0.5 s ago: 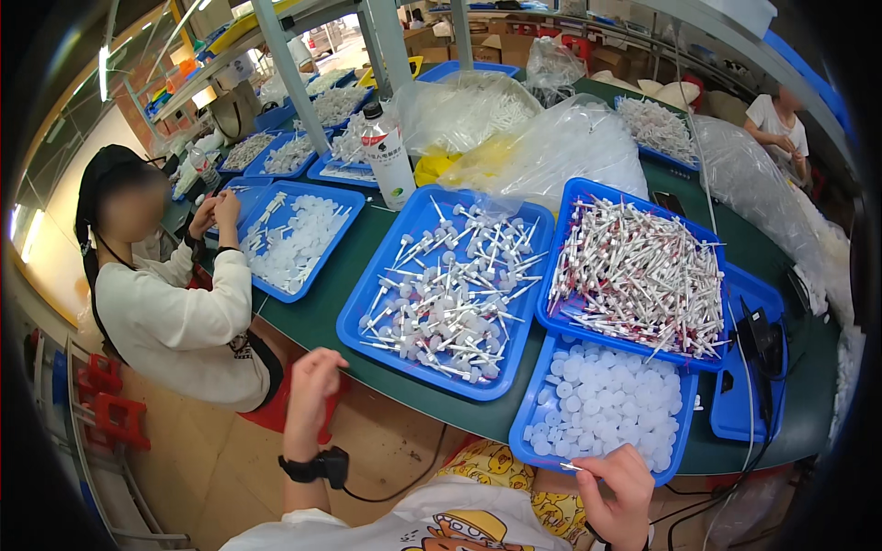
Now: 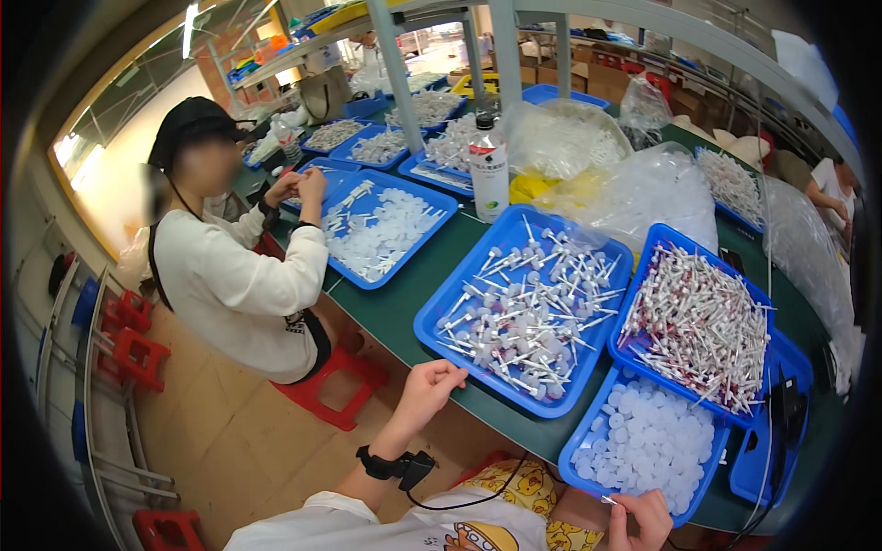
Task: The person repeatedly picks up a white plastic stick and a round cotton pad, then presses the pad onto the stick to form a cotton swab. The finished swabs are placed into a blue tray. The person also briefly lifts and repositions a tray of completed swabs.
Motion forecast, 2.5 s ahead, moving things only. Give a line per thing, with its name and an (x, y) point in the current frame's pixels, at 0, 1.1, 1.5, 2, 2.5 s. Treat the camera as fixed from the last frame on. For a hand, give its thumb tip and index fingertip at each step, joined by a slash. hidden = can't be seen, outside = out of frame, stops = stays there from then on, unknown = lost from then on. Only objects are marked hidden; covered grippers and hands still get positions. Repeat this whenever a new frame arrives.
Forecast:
white plastic stick: (609, 500) (614, 493) (614, 493) (624, 497) (631, 493)
left hand: (464, 370)/(462, 386) (360, 175)/(319, 148) (382, 169)/(375, 137) (525, 451)/(557, 403) (498, 438)/(532, 408)
right hand: (619, 506)/(619, 498) (624, 500)/(623, 493) (623, 501)/(621, 494) (633, 502)/(632, 497) (640, 500)/(638, 493)

